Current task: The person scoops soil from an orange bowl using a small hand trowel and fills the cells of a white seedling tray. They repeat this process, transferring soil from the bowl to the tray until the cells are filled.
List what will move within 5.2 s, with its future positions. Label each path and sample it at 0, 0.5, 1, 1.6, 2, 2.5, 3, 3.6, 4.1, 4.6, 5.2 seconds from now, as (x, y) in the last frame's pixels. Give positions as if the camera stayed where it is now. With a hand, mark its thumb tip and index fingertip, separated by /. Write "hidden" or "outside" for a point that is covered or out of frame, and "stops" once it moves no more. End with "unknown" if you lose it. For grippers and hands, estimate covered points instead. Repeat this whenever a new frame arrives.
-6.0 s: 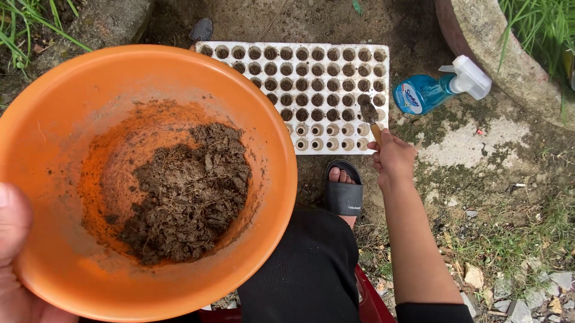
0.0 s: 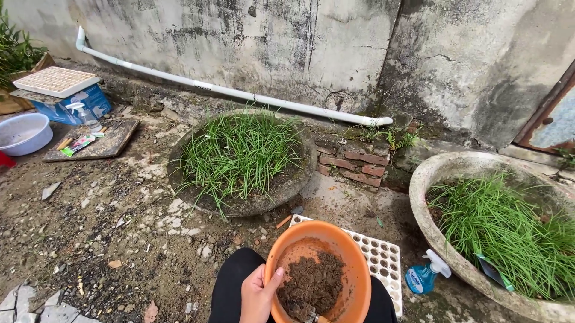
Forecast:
small wooden-handled trowel: (316, 318) (318, 320) (323, 321) outside (322, 312) (325, 298) (353, 267) (336, 282) (346, 285) (349, 282) (352, 284)

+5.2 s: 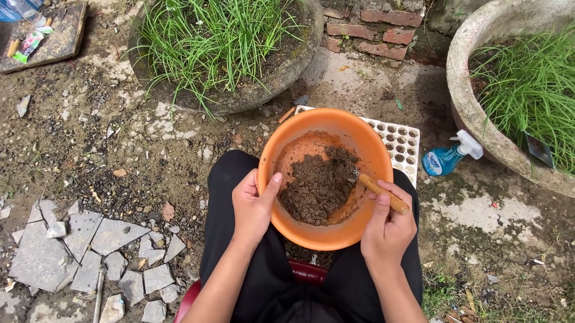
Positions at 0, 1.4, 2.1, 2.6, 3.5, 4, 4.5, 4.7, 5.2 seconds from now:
orange bowl of soil: (325, 179) (326, 177) (328, 177) (327, 175) (328, 175) (326, 178) (321, 178) (318, 178) (303, 177)
small wooden-handled trowel: (367, 181) (369, 178) (370, 176) (365, 160) (366, 171) (354, 157) (332, 161) (350, 139) (314, 165)
left hand: (279, 176)/(265, 196) (278, 175)/(268, 193) (280, 176)/(268, 191) (282, 177)/(270, 191) (285, 178)/(265, 193) (286, 179)/(270, 192) (284, 183)/(269, 200) (284, 184)/(265, 201) (278, 185)/(254, 203)
right hand: (384, 192)/(379, 183) (376, 193)/(373, 185) (382, 179)/(379, 181) (380, 162)/(373, 161) (370, 181)/(383, 183) (363, 165)/(359, 157) (342, 165)/(337, 158) (357, 150)/(351, 136) (323, 179)/(314, 158)

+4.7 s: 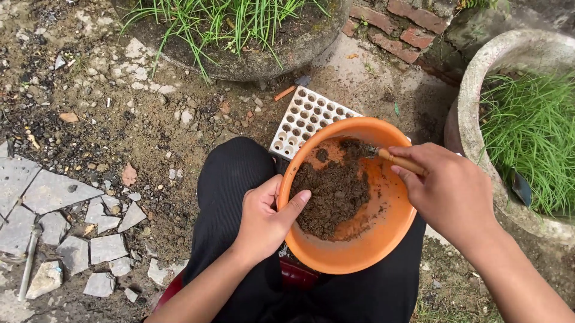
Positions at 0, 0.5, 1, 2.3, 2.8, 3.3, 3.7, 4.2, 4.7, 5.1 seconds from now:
orange bowl of soil: (349, 195) (332, 191) (333, 191) (339, 191) stops
small wooden-handled trowel: (386, 155) (338, 175) (328, 192) (337, 203) (337, 210) (333, 234) (331, 227) (341, 227) (324, 245) (332, 247)
left hand: (305, 192)/(281, 209) (297, 193)/(267, 209) (299, 193)/(272, 209) (302, 197)/(272, 213) stops
right hand: (393, 170)/(388, 152) (348, 193)/(340, 166) (338, 212)/(334, 185) (338, 225)/(343, 202) (339, 234)/(344, 208) (340, 254)/(339, 224) (335, 247)/(339, 223) (346, 250)/(349, 223) (338, 266)/(332, 241) (338, 272)/(340, 241)

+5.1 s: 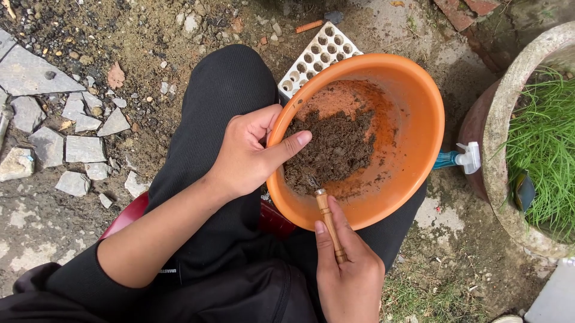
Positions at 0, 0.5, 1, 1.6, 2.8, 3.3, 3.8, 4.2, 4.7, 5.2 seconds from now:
orange bowl of soil: (355, 143) (358, 141) (360, 143) (358, 148) (356, 148) (356, 152) stops
small wooden-handled trowel: (323, 201) (320, 194) (330, 202) (317, 212) (305, 202) (311, 213) (317, 210) (336, 203) (310, 209) (304, 209)
left hand: (310, 135)/(270, 148) (310, 134)/(269, 146) (311, 134)/(270, 146) (312, 131)/(273, 144) (309, 120)/(268, 139) (312, 125)/(270, 142) stops
right hand: (322, 228)/(333, 198) (321, 221)/(331, 190) (325, 230)/(338, 202) (316, 238)/(325, 211) (307, 225)/(315, 200) (317, 236)/(322, 210) (327, 232)/(319, 205) (336, 233)/(346, 205) (304, 240)/(318, 208) (300, 237)/(310, 210)

